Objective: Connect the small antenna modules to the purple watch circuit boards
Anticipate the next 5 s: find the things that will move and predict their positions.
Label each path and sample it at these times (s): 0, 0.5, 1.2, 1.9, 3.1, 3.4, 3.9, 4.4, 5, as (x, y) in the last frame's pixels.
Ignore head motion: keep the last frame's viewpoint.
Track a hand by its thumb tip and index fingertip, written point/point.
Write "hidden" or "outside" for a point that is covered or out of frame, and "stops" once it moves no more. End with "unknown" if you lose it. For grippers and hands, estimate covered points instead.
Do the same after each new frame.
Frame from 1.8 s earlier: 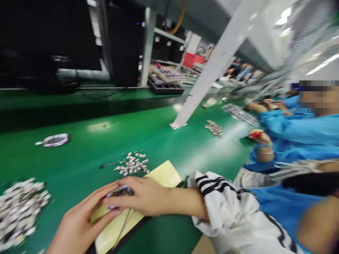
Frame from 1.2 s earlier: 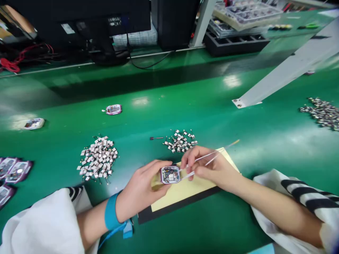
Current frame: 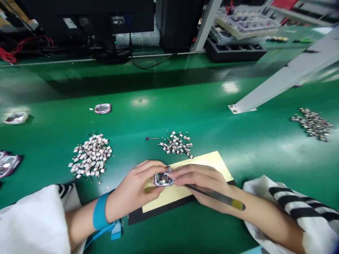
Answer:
purple watch case with circuit board: (164, 179) (159, 177) (161, 176) (161, 177) (160, 181) (160, 181) (161, 182) stops
metal tweezers with yellow end: (212, 194) (205, 169) (203, 176) (209, 176) (218, 204) (220, 204) (222, 205) stops
left hand: (161, 185)/(170, 173) (160, 183)/(166, 175) (163, 192)/(159, 188) (162, 194)/(157, 187) (165, 197)/(159, 188) (166, 197)/(159, 189) (166, 199)/(162, 185) (165, 202)/(160, 193) (165, 200)/(159, 191)
right hand: (184, 186)/(172, 185) (181, 173)/(182, 167) (177, 187)/(177, 178) (180, 191)/(181, 181) (189, 203)/(179, 200) (188, 200)/(176, 197) (189, 204)/(180, 202) (183, 206)/(180, 202) (182, 205)/(182, 201)

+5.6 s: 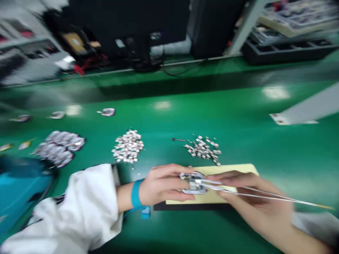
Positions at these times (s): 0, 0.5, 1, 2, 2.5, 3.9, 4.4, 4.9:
purple watch case with circuit board: (194, 183) (100, 162) (90, 153) (94, 151) stops
metal tweezers with yellow end: (262, 195) (245, 184) (233, 176) (229, 160) (211, 172) hidden hidden (217, 158)
left hand: (197, 199)/(192, 188) (101, 171)/(98, 171) (95, 156)/(93, 152) (146, 136)/(149, 135) (159, 143)/(158, 144) unknown

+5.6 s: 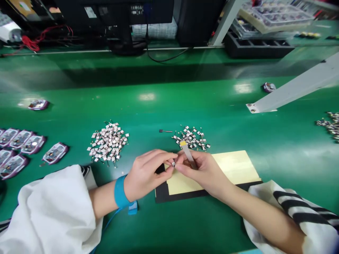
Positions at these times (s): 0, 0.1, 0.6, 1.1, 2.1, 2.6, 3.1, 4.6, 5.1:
metal tweezers with yellow end: (189, 155) (188, 155) (198, 150) (193, 153) (199, 173) hidden hidden (178, 163) (186, 147)
small antenna module: (173, 163) (172, 163) (173, 165) (173, 165) hidden hidden hidden (163, 195) (164, 184)
purple watch case with circuit board: (269, 87) (269, 87) (269, 87) (269, 87) (269, 87) (243, 91) (216, 94) (165, 155) (172, 142)
left hand: (173, 164)/(178, 158) (173, 165)/(178, 159) (173, 167)/(175, 163) (172, 166)/(176, 165) (175, 192)/(183, 181) unknown
right hand: (175, 165)/(177, 168) (174, 165)/(177, 169) (177, 167)/(189, 169) (184, 160)/(187, 162) (201, 177)/(195, 164) unknown

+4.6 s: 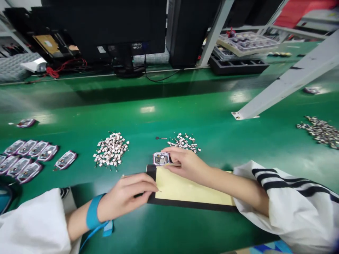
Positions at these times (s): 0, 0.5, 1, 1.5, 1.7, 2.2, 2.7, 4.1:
metal tweezers with yellow end: (172, 164) (179, 150) (172, 165) (171, 169) (178, 167) (175, 177) (176, 168) (178, 166)
small antenna module: (158, 190) (159, 181) (159, 172) (159, 171) (159, 170) (160, 172) hidden (164, 163)
purple watch case with circuit board: (162, 159) (167, 148) (166, 157) (160, 161) (159, 161) (160, 162) (164, 162) (164, 160)
left hand: (150, 188)/(159, 189) (170, 206)/(175, 209) (156, 172)/(159, 171) (158, 183)/(165, 182) (155, 175)/(160, 172) (155, 175)/(161, 173) (161, 167)/(163, 164) (162, 167)/(162, 166)
right hand: (167, 165)/(173, 167) (169, 154)/(166, 149) (165, 163)/(179, 164) (163, 164)/(171, 165) (163, 160)/(172, 168) (166, 160)/(172, 169) (166, 171)/(181, 167) (167, 168)/(183, 167)

